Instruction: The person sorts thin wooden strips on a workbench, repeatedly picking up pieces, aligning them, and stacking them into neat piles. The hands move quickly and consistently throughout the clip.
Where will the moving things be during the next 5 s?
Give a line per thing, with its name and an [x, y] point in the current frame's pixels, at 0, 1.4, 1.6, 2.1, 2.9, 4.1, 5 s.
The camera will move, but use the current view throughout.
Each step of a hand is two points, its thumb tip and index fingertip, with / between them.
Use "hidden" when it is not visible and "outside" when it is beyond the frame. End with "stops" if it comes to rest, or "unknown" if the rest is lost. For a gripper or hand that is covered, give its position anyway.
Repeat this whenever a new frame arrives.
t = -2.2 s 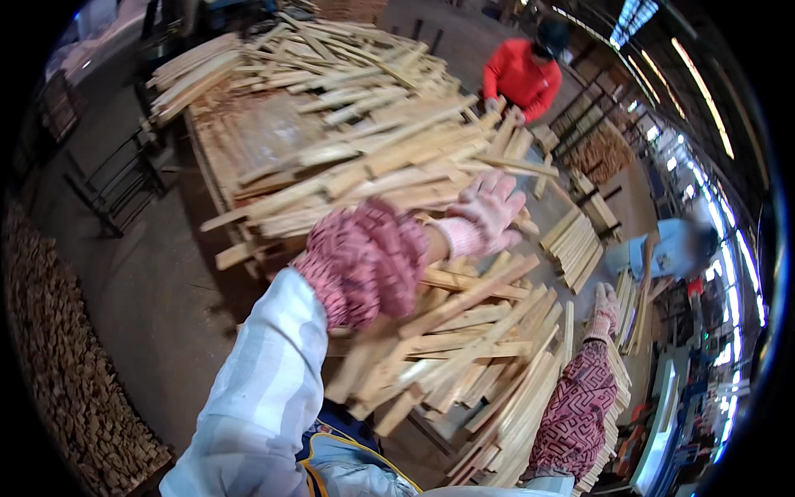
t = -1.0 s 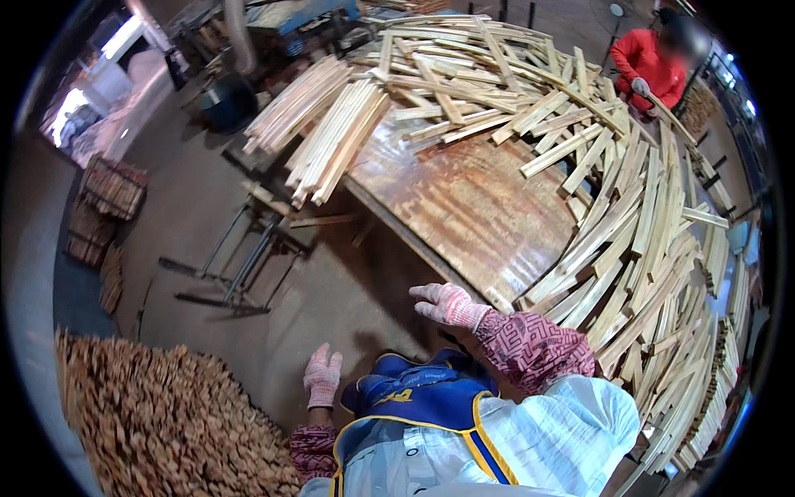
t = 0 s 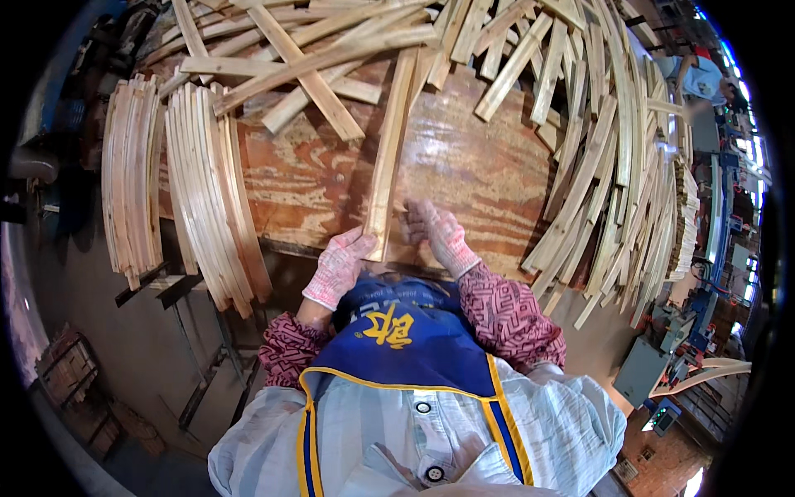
thin wooden strip: [323, 62] [323, 62] [331, 69] [266, 57] [295, 205] [188, 294] [191, 289]
pale wooden strip: [304, 72] [304, 72] [304, 72] [291, 35] [315, 120] [304, 202] [304, 202]
pale wooden strip: [317, 84] [317, 84] [317, 84] [317, 84] [317, 84] [361, 90] [357, 133]
left hand: [371, 236]/[381, 230] [369, 151]/[362, 138] [286, 100]/[281, 79] [263, 143]/[250, 131] [302, 185]/[277, 152] [230, 290]/[230, 289] [228, 305]/[220, 297]
right hand: [421, 202]/[405, 205] [449, 163]/[448, 145] [430, 120]/[424, 108] [302, 113]/[309, 66] [399, 178]/[383, 157] [397, 162]/[412, 131] [366, 191]/[369, 188]

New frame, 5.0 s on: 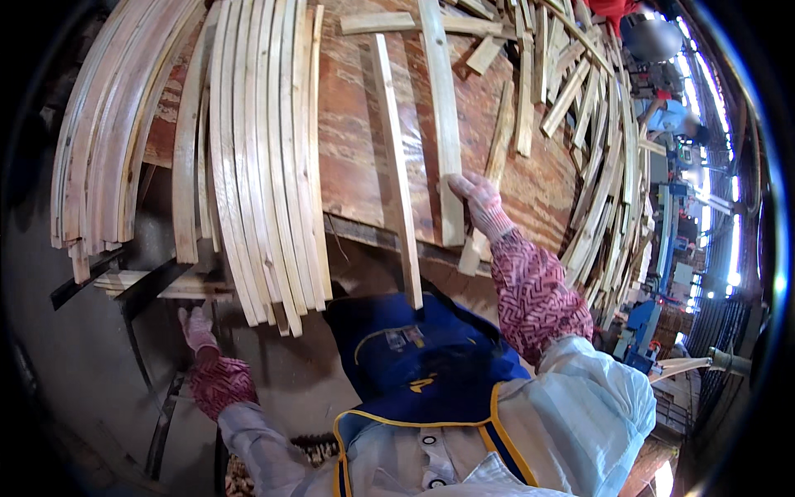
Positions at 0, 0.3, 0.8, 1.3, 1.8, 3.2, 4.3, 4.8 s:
pale wooden strip: [397, 168] [397, 168] [398, 165] [392, 157] [390, 134] hidden hidden hidden
pale wooden strip: [442, 118] [404, 172] [360, 169] [351, 161] [368, 141] [330, 151] [323, 131] [323, 131]
bunch of pale wooden strips: hidden hidden hidden hidden [462, 58] [418, 145] stops
light wooden strip: hidden hidden hidden hidden hidden [463, 36] [455, 85] [399, 107]
knotty pale wooden strip: hidden hidden hidden hidden hidden [502, 3] [502, 3] outside
left hand: [199, 314]/[189, 304] [319, 354]/[316, 345] [391, 232]/[349, 205] [394, 235]/[349, 221] [409, 229]/[369, 214] [347, 238]/[327, 229] [463, 125]/[424, 106] [424, 219]/[408, 198]
right hand: [453, 180]/[446, 178] [428, 230]/[429, 210] [504, 189]/[500, 175] [637, 210]/[651, 207] [455, 73]/[443, 47] [423, 53]/[417, 33] [463, 114]/[450, 113] [491, 70]/[499, 53]

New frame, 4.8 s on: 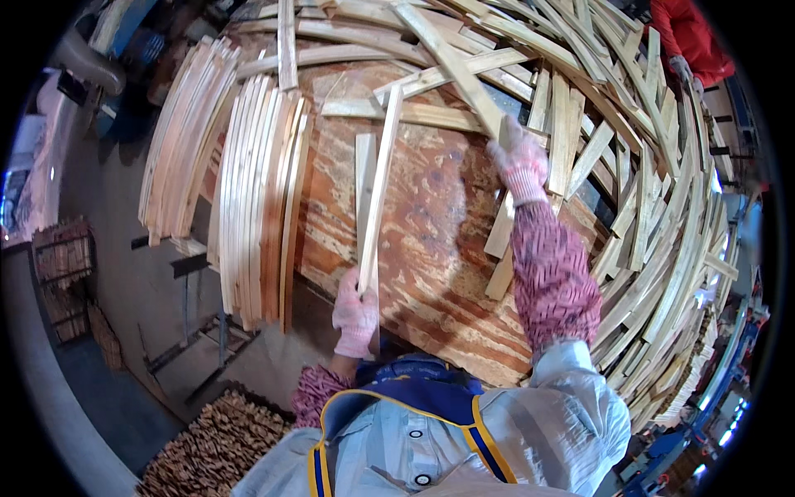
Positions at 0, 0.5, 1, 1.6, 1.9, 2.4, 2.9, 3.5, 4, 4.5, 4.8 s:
bunch of pale wooden strips: [365, 199] [365, 199] [376, 246] [362, 232] [364, 246] [362, 247] [368, 256] stops
light wooden strip: [379, 186] [298, 178] [296, 215] [296, 215] hidden hidden hidden hidden hidden hidden hidden
knotty pale wooden strip: [453, 68] [427, 242] [420, 243] hidden hidden hidden hidden hidden hidden hidden hidden
tan wooden strip: [410, 114] [410, 114] [410, 114] [441, 118] [438, 179] hidden hidden hidden hidden hidden hidden
flat pale wooden strip: hidden hidden hidden [486, 63] [486, 63] [486, 63] [505, 187] [439, 238] [442, 239] [438, 240] [384, 242]
reddish wooden strip: hidden hidden hidden hidden hidden hidden [309, 201] [310, 224] [250, 230] [285, 166] hidden
left hand: [369, 290]/[361, 270] [302, 270]/[289, 253] [374, 275]/[350, 246] [376, 290]/[351, 267] [374, 280]/[346, 266] [376, 275]/[351, 259] [324, 263]/[301, 244] [294, 248]/[290, 234] [241, 224]/[249, 215] [298, 209]/[282, 230] [365, 243]/[335, 214]
right hand: [493, 149]/[512, 127] [432, 310]/[430, 300] [411, 318]/[420, 301] [479, 124]/[474, 106] [460, 244]/[472, 226] [667, 363]/[685, 368] [487, 229]/[502, 212] [431, 264]/[430, 256] [438, 261]/[438, 253] [430, 262]/[431, 260] [395, 256]/[397, 247]

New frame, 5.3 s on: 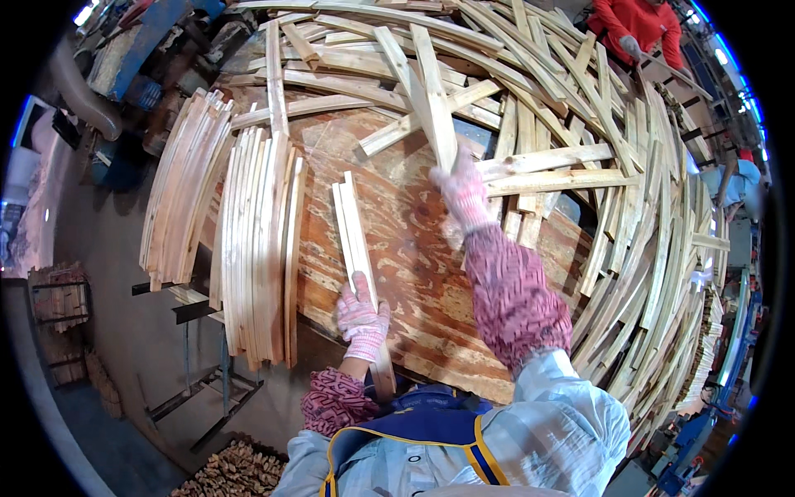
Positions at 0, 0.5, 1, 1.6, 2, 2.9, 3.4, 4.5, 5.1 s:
bunch of pale wooden strips: [358, 261] [363, 293] [363, 293] [363, 293] [363, 293] [363, 292] [373, 286] [382, 292] [371, 289]
pinkish wooden strip: [435, 97] [312, 243] [215, 300] [204, 328] [210, 302] hidden hidden hidden hidden
pale wooden strip: [404, 81] [404, 81] [418, 84] [428, 226] [428, 222] [427, 210] [388, 275] hidden hidden
light wooden strip: hidden hidden hidden hidden hidden [491, 188] [491, 188] [421, 273] [372, 276]
left hand: [384, 303]/[355, 272] [292, 256]/[286, 233] [236, 358]/[223, 357] [227, 334]/[227, 338] [232, 315]/[229, 314] [397, 339]/[361, 307] [399, 319]/[359, 292] [425, 335]/[421, 312] [384, 315]/[355, 287]
right hand: [435, 174]/[457, 153] [430, 215]/[437, 175] [430, 164]/[453, 144] [460, 293]/[496, 269] [459, 312]/[490, 289] [414, 304]/[425, 285] [484, 224]/[486, 225] [531, 376]/[508, 384] [539, 377]/[557, 352]

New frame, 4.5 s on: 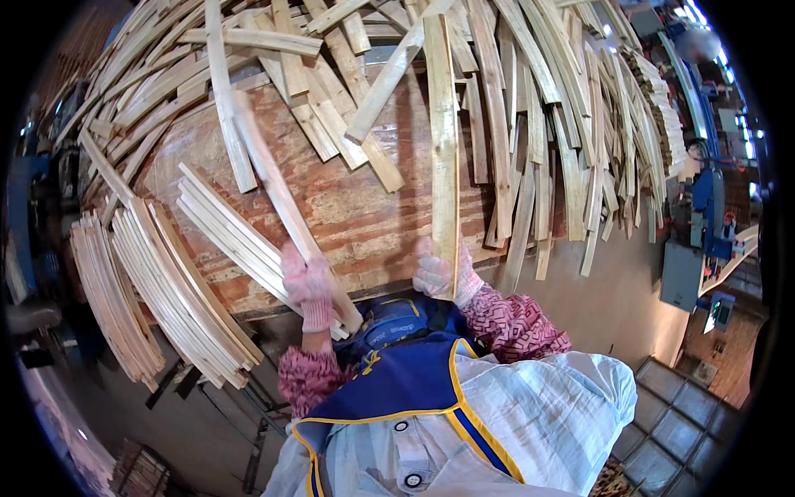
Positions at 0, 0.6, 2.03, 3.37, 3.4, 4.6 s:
bunch of pale wooden strips: [255, 248] [254, 253] [241, 243] [310, 254] [307, 252] [299, 249]
light wooden strip: [288, 209] [262, 242] hidden hidden hidden hidden
yellowish wooden strip: [443, 147] [457, 158] hidden hidden hidden hidden
whitish wooden strip: [226, 99] [226, 99] [252, 209] hidden hidden hidden
left hand: [318, 257]/[303, 240] [289, 266]/[245, 261] [308, 272]/[270, 271] [261, 266]/[273, 256] [260, 262]/[270, 254] [347, 300]/[301, 286]
right hand: [451, 223]/[425, 247] [459, 219]/[467, 184] [578, 114]/[597, 99] [312, 230]/[312, 210] [314, 230]/[312, 205] [342, 255]/[342, 245]

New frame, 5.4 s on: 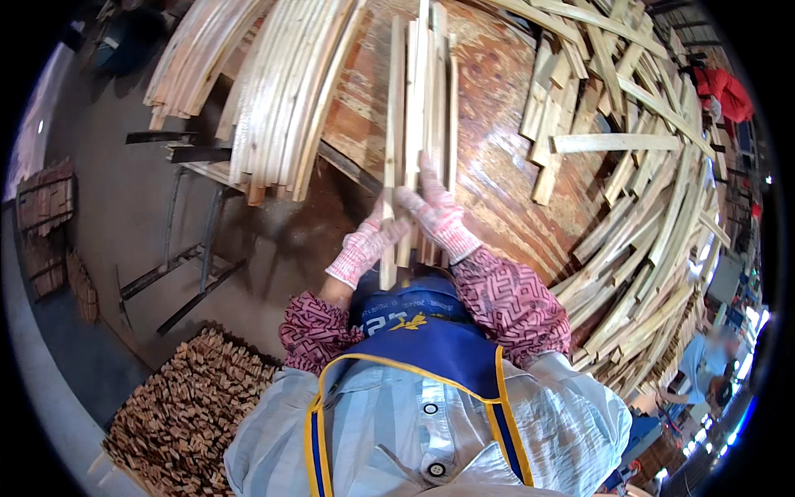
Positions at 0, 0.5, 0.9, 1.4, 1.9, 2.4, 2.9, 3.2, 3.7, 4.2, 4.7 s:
bunch of pale wooden strips: [425, 137] [423, 140] [423, 140] [423, 140] [432, 107] [430, 117] [407, 102] [405, 117] [413, 105] [409, 95] [409, 95]
long pinkish wooden strip: [393, 149] [268, 104] [260, 98] [258, 86] [258, 86] [258, 86] [258, 86] [258, 86] [258, 86] hidden hidden
flat wooden strip: [452, 137] [450, 160] [472, 154] [405, 63] [194, 39] [194, 25] hidden hidden hidden hidden hidden
orange-brown wooden strip: hidden hidden hidden hidden hidden hidden hidden [606, 103] [591, 129] [552, 140] [526, 125]
left hand: [407, 221]/[391, 193] [294, 191]/[285, 173] [258, 154]/[238, 129] [316, 134]/[309, 119] [187, 78]/[180, 80] [168, 77]/[154, 75] [362, 151]/[346, 110] [420, 153]/[388, 107] [424, 139]/[416, 90] [521, 165]/[519, 166] [470, 154]/[481, 136]
right hand: [399, 193]/[426, 154] [452, 175]/[466, 159] [476, 188]/[474, 182] [493, 107]/[530, 73] [409, 199]/[445, 158] [410, 194]/[459, 160] [391, 179]/[427, 153] [508, 159]/[538, 145] [563, 174]/[553, 163] [609, 121]/[630, 113] [563, 132]/[585, 119]

